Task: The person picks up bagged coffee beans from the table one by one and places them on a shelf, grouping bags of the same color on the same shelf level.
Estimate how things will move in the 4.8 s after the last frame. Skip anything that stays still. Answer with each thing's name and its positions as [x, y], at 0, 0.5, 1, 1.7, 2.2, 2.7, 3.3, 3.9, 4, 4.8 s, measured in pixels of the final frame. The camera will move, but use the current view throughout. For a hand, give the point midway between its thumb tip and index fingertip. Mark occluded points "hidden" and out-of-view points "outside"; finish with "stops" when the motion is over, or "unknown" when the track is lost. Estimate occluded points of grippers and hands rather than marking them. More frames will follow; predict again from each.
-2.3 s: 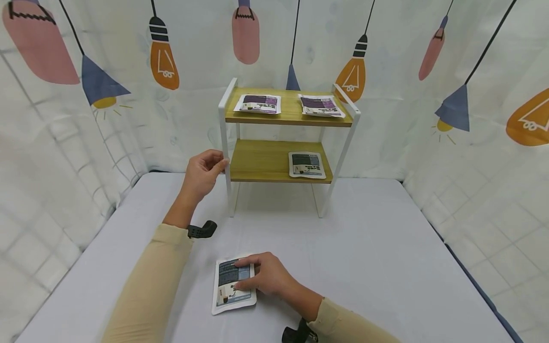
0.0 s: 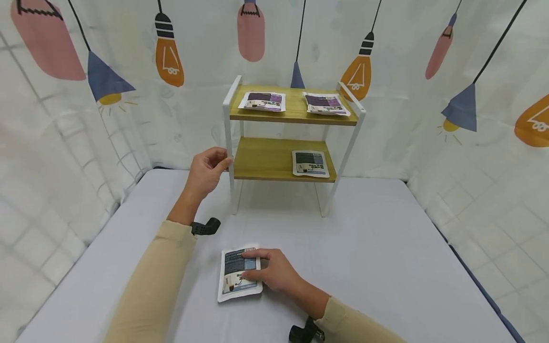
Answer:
blue and white coffee bag: [240, 272] [243, 262] [246, 249] [249, 232] [252, 222] [254, 211] [257, 195] [257, 190] [257, 189] [259, 184]
right hand: [231, 270] [236, 258] [239, 246] [244, 229] [248, 218] [250, 209] [253, 193] [254, 187] stops

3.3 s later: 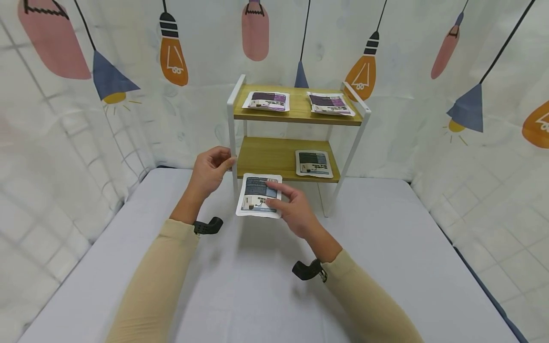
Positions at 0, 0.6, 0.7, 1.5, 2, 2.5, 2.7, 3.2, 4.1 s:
blue and white coffee bag: [260, 195] [260, 190] [260, 189] [263, 184] [262, 179] [262, 174] [262, 172] [263, 169] [265, 166]
right hand: [257, 193] [257, 186] [257, 186] [255, 188] [255, 184] [256, 180] [256, 179] [257, 177] [258, 175]

